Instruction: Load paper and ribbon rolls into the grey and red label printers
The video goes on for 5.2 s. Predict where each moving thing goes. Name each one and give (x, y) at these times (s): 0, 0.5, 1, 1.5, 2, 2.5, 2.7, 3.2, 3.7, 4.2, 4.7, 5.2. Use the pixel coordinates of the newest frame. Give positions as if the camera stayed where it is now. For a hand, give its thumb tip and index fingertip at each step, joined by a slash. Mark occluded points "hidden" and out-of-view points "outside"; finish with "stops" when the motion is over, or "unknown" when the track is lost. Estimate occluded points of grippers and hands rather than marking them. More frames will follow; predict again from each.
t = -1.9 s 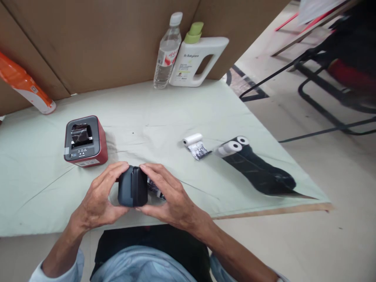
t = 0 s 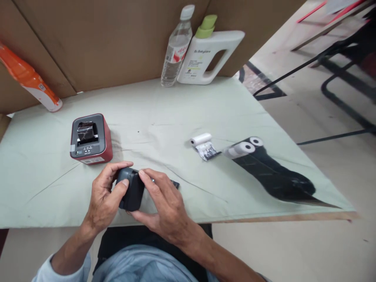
small grey label printer: (130, 189) (131, 192) (131, 191) (131, 190) (131, 190) (130, 189) (129, 186) (127, 182) (126, 172) (149, 143) stops
left hand: (126, 179)/(130, 166) (124, 177)/(129, 168) (121, 174)/(128, 168) (119, 174)/(127, 169) (118, 175)/(126, 169) (119, 174)/(127, 168) (129, 180)/(129, 162) (129, 181)/(126, 158) (132, 181)/(125, 152) (150, 130)/(146, 125) (145, 143)/(143, 128) (143, 144)/(144, 130)
right hand: (133, 200)/(137, 170) (134, 201)/(136, 173) (136, 202)/(137, 173) (135, 201)/(136, 173) (135, 200)/(137, 173) (134, 201)/(135, 172) (131, 198)/(135, 168) (128, 200)/(134, 161) (133, 188)/(135, 154) (156, 144)/(153, 137) (154, 152)/(156, 134) (151, 154)/(156, 131)

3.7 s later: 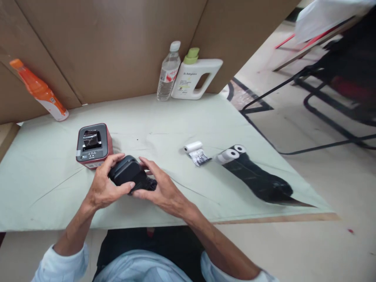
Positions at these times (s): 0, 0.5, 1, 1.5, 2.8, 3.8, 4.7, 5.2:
small grey label printer: (128, 174) (149, 150) stops
black ribbon roll with loose strip: (151, 185) (151, 185) (151, 185) (151, 185) (151, 185) (151, 185) (155, 186) (174, 172)
left hand: (133, 182)/(126, 156) (149, 138)/(146, 134) (144, 149)/(142, 136) (143, 150)/(143, 138) (141, 132)/(143, 132) (142, 148)/(142, 137) (136, 162)/(137, 142) (141, 169)/(138, 161)
right hand: (134, 189)/(136, 158) (154, 150)/(152, 145) (152, 157)/(155, 142) (150, 159)/(154, 139) (149, 159)/(156, 137) (149, 159)/(155, 138) (160, 202)/(158, 182) (177, 188)/(183, 169)

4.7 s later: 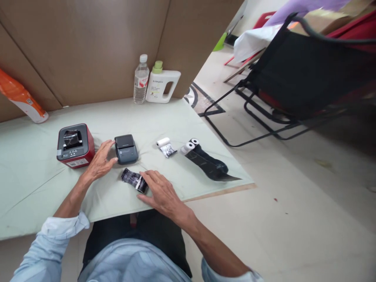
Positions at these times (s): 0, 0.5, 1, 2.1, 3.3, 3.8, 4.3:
black ribbon roll with loose strip: (135, 180) (150, 166) (145, 173) (154, 171) (153, 172) (141, 150) (124, 150)
left hand: (116, 159)/(117, 142) (121, 165)/(118, 158) (135, 169)/(133, 168) (152, 165)/(148, 162) (122, 148)/(124, 136) (121, 138)/(124, 132) (121, 135)/(123, 132)
right hand: (138, 193)/(136, 175) (151, 178)/(155, 162) (149, 184)/(150, 172) (155, 168)/(155, 175) (154, 167)/(158, 176) (141, 147)/(147, 156) (133, 150)/(123, 151)

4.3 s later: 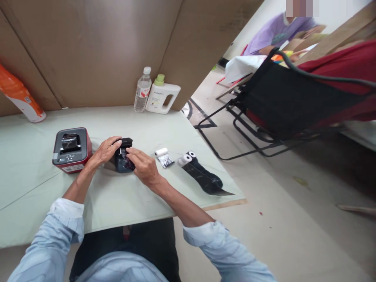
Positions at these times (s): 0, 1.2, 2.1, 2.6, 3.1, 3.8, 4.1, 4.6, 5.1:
left hand: (121, 141)/(123, 139) (122, 147)/(123, 141) (120, 152)/(124, 145) (119, 148)/(123, 144) (123, 150)/(124, 144) stops
right hand: (133, 157)/(122, 158) (128, 167)/(120, 161) (124, 169)/(124, 160) (124, 164)/(121, 158) (124, 168)/(121, 161) (133, 155)/(130, 147) (132, 152)/(128, 145) (123, 162)/(129, 143) (126, 162)/(124, 160)

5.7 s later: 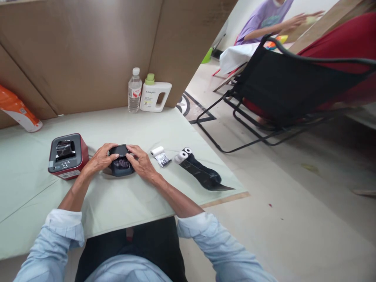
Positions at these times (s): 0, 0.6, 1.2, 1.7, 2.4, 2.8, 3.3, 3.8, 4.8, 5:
small grey label printer: (121, 161) (121, 160) (122, 159) (122, 160) (120, 161) (120, 160) (134, 138) (134, 133) stops
white paper roll with printed strip: (160, 156) (160, 156) (160, 156) (160, 156) (160, 156) (160, 156) (158, 152) (156, 148) (165, 161) (165, 159)
left hand: (118, 155)/(119, 147) (119, 155)/(119, 147) (121, 156)/(120, 147) (119, 155)/(119, 147) (112, 166)/(114, 152) (116, 175)/(115, 152) (131, 151)/(130, 130) (132, 146)/(128, 128) stops
right hand: (126, 154)/(122, 147) (126, 153)/(123, 148) (124, 157)/(124, 150) (125, 152)/(124, 148) (126, 154)/(124, 150) (127, 154)/(123, 152) (141, 128)/(139, 138) (154, 157)/(160, 145) (166, 178)/(163, 181) (171, 184)/(166, 188)

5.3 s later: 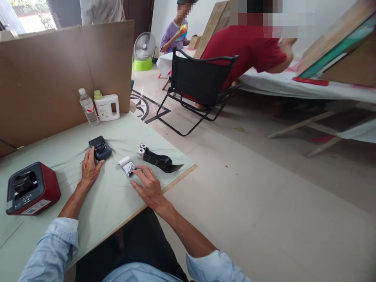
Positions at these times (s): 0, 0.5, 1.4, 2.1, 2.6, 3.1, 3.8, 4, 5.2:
small grey label printer: (100, 148) (100, 148) (101, 151) (99, 156) stops
red label printer: (32, 189) (32, 189) (32, 189) (32, 189) (37, 197) (57, 189) (75, 186) stops
white paper roll with printed strip: (127, 165) (126, 165) (127, 168) (125, 171) (125, 176) stops
left hand: (102, 160)/(94, 146) (101, 161)/(93, 147) (96, 151)/(93, 151) (94, 198)/(97, 189) (36, 211)/(8, 203) (62, 208)/(45, 189) (66, 209)/(63, 198) (65, 209)/(61, 197) (57, 181)/(58, 168)
right hand: (133, 179)/(130, 174) (131, 175)/(128, 176) (133, 177)/(131, 179) (130, 181)/(129, 182) (75, 211)/(71, 186) (68, 207)/(64, 182) unknown

